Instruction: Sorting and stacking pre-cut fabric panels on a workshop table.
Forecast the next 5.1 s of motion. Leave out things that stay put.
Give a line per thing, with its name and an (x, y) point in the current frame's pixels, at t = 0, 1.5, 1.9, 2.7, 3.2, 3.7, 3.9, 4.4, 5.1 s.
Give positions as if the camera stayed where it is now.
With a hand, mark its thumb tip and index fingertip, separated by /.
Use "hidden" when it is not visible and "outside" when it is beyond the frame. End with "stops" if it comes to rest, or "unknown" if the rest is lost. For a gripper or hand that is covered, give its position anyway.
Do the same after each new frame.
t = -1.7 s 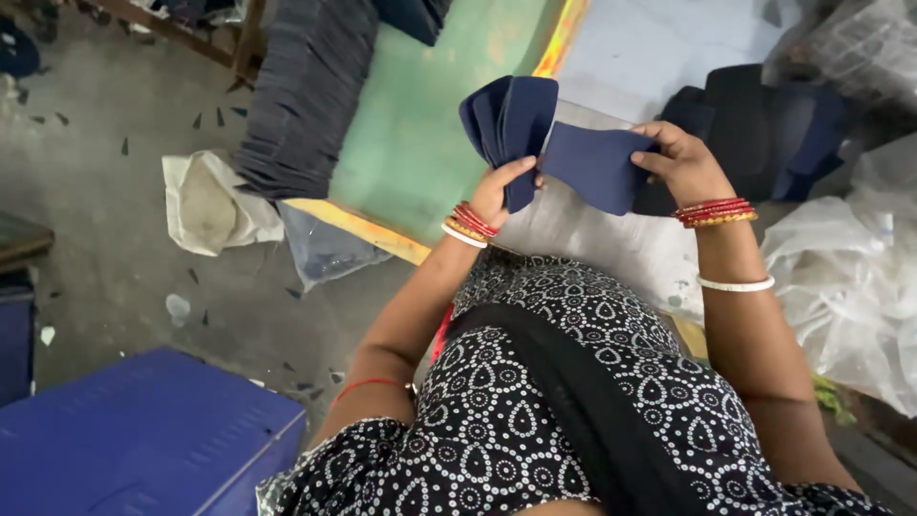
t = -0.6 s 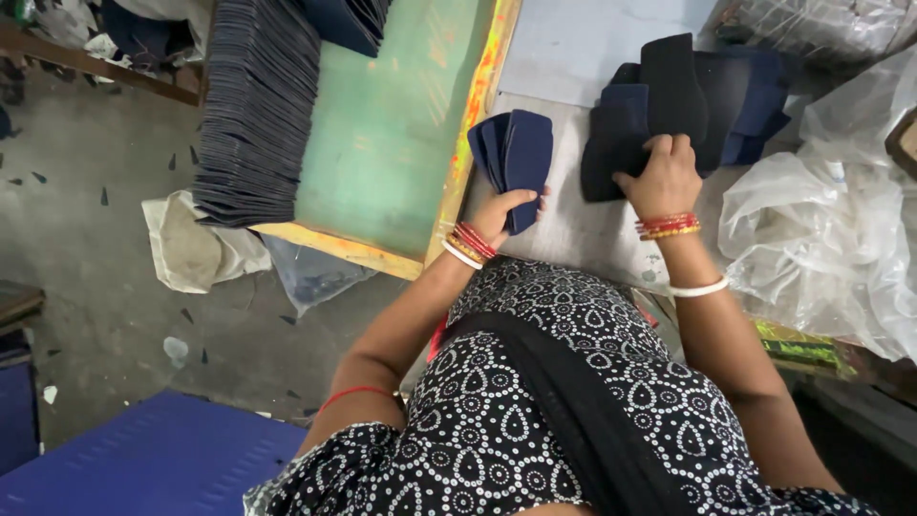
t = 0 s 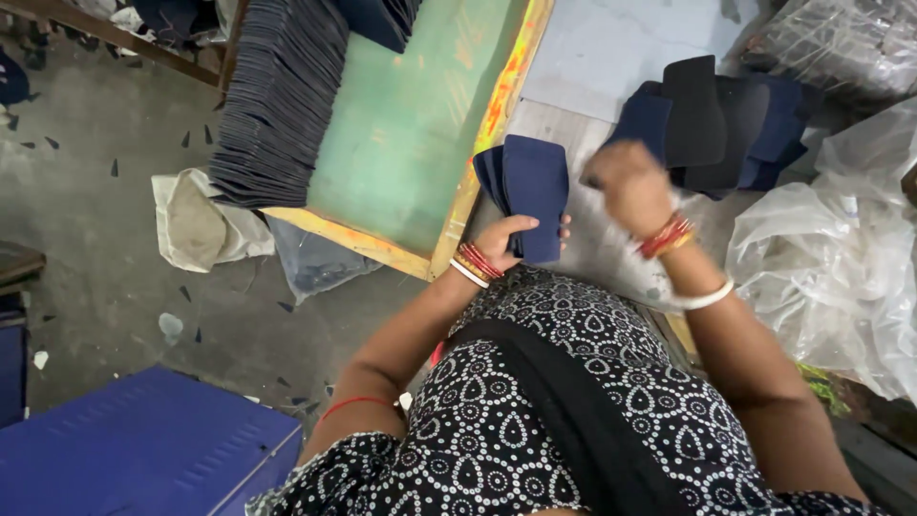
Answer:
stack of navy fabric panels: (524, 189) (527, 168) (558, 173) (563, 175) (536, 174) (541, 172) (561, 177) (560, 185) (571, 195)
dark fabric panel: (693, 110) (546, 173) hidden hidden hidden hidden hidden hidden hidden
dark fabric panel: (734, 133) (698, 135) (595, 202) hidden hidden hidden hidden hidden hidden
dark fabric panel: hidden (634, 140) (634, 140) (602, 160) hidden hidden hidden hidden hidden
navy fabric panel: hidden hidden (692, 124) (692, 124) (671, 154) (645, 170) (597, 188) hidden hidden
dark fabric panel: hidden hidden (705, 167) (705, 167) (705, 167) (705, 167) (705, 167) (714, 153) (584, 201)
left hand: (534, 221)/(560, 215) (542, 199)/(560, 182) (583, 207)/(585, 199) (581, 226)/(558, 166) (560, 215)/(562, 188) (561, 210)/(568, 187) (572, 215)/(580, 192) (561, 200)/(555, 181) (537, 181)/(567, 179)
right hand: (614, 179)/(593, 164) (654, 179)/(674, 143) (603, 211)/(606, 186) (593, 168)/(609, 157) (677, 169)/(679, 102) (652, 156)/(666, 150) (591, 178)/(605, 152) (668, 141)/(742, 103) (608, 223)/(575, 220)

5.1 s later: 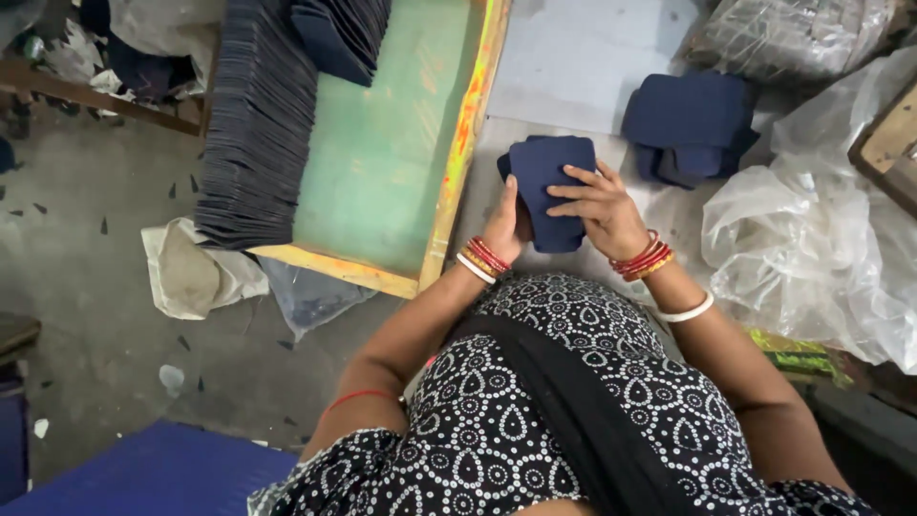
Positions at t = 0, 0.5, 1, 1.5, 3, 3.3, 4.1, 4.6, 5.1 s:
stack of navy fabric panels: (547, 189) (527, 185) (528, 181) (527, 171) (508, 175) stops
dark fabric panel: (688, 110) (620, 128) (611, 143) (543, 206) hidden hidden hidden hidden hidden
dark fabric panel: hidden hidden hidden hidden (574, 134) (525, 207) hidden hidden hidden
navy fabric panel: hidden hidden hidden hidden (618, 145) (618, 145) (515, 181) hidden hidden
dark fabric panel: hidden hidden hidden hidden (666, 113) (666, 113) (666, 113) (635, 153) (631, 168)
left hand: (514, 179)/(544, 174) (526, 194)/(518, 173) (530, 192)/(517, 164) (541, 191)/(528, 173) (522, 193)/(477, 175) (526, 196)/(500, 171) (518, 198)/(489, 172) (523, 192)/(494, 170) (521, 191)/(493, 165)
right hand: (586, 212)/(553, 213) (631, 166)/(642, 131) (632, 170)/(647, 146) (542, 226)/(540, 185) (579, 173)/(588, 134) (534, 219)/(524, 173) (699, 94)/(716, 85) (669, 155)/(650, 144) (640, 178)/(631, 130)

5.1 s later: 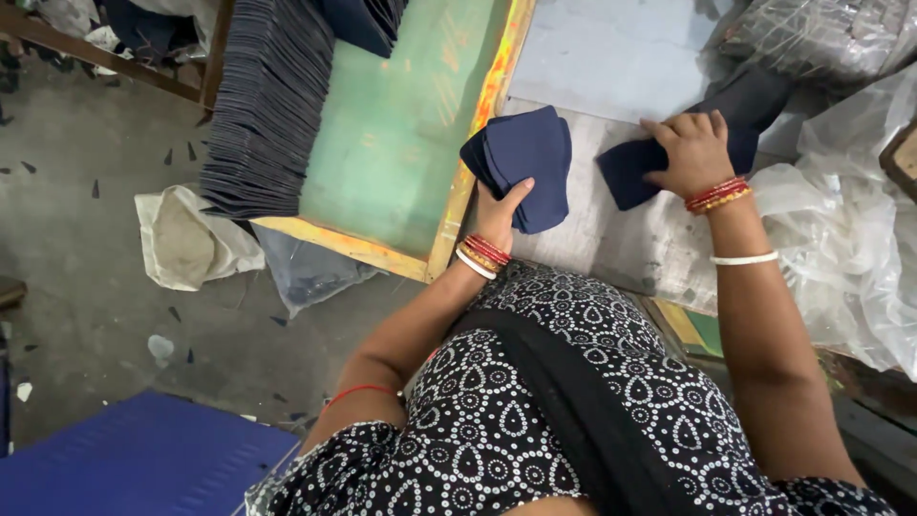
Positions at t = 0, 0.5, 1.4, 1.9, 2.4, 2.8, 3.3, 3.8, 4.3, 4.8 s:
stack of navy fabric panels: (520, 166) (509, 165) (539, 171) (548, 158) (543, 158) (539, 150) (587, 158) (591, 167) (599, 185) (598, 197)
dark fabric panel: (645, 168) (698, 152) hidden hidden hidden hidden hidden hidden hidden hidden
navy fabric panel: (728, 126) (747, 42) (555, 171) hidden hidden hidden hidden hidden hidden hidden
dark fabric panel: hidden hidden (692, 142) (629, 110) (560, 150) hidden hidden hidden hidden hidden
dark fabric panel: (755, 96) (755, 96) (755, 96) (755, 96) (740, 133) (749, 112) (598, 166) hidden hidden hidden
left hand: (530, 183)/(503, 155) (521, 185)/(493, 157) (544, 191)/(519, 158) (556, 182)/(516, 150) (550, 186)/(516, 150) (552, 180)/(504, 140) (577, 213)/(562, 147) (578, 205)/(570, 110) (582, 227)/(564, 133) (570, 240)/(555, 150)
right hand: (652, 178)/(647, 129) (741, 111)/(748, 89) (703, 132)/(699, 108) (646, 131)/(647, 126) (713, 118)/(744, 96) (751, 127)/(757, 118) (595, 192)/(604, 135) (603, 210)/(617, 130) (600, 233)/(653, 144) (617, 246)/(646, 153)

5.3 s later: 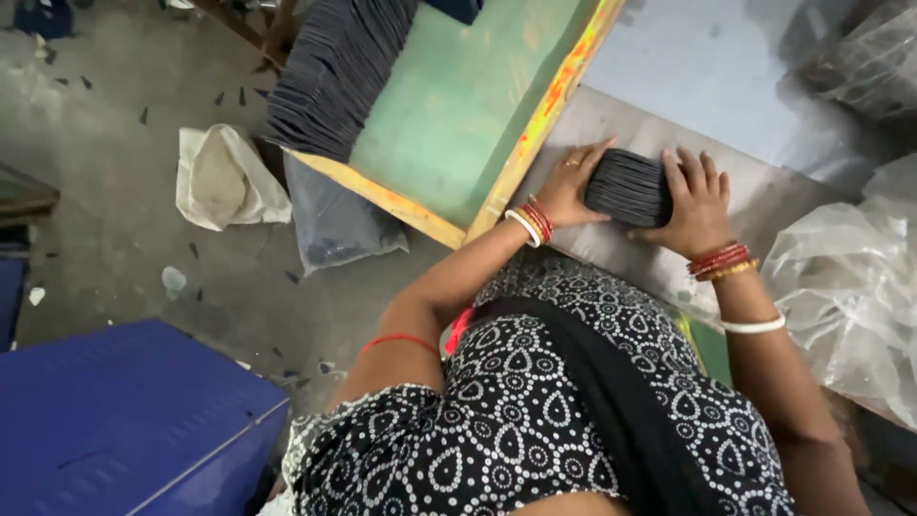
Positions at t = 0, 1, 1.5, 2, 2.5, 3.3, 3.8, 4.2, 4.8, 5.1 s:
stack of navy fabric panels: (629, 188) (636, 183) (636, 178) (638, 181) (628, 161) (612, 142) (634, 159) (611, 176) (603, 203) (534, 145)
left hand: (608, 221)/(612, 136) (603, 209)/(604, 131) (609, 226)/(606, 133) (608, 226)/(605, 132) (616, 206)/(607, 119) (606, 156)/(597, 124) (614, 179)/(597, 115) (595, 219)/(589, 132) (582, 217)/(612, 149) (526, 198)/(491, 122)
right hand: (636, 237)/(667, 154) (630, 216)/(624, 205) (637, 182)/(639, 174) (781, 152)/(784, 146) (739, 178)/(743, 167) (649, 161)/(645, 158) (645, 158)/(656, 99) (621, 225)/(649, 133) (606, 225)/(610, 165) (541, 193)/(564, 113)

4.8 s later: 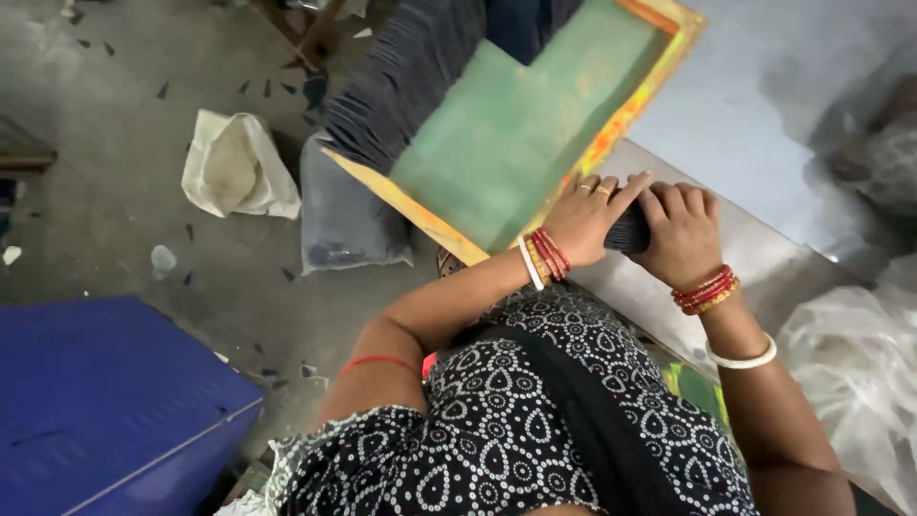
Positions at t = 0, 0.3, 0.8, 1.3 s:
stack of navy fabric panels: (628, 222) (568, 156) (575, 64) (580, 60)
left hand: (604, 234)/(644, 170) (553, 206)/(530, 126) (552, 116)/(548, 37) (580, 66)/(599, 12)
right hand: (627, 244)/(640, 185) (567, 203)/(601, 129) (555, 106)/(602, 53) (554, 102)/(599, 79)

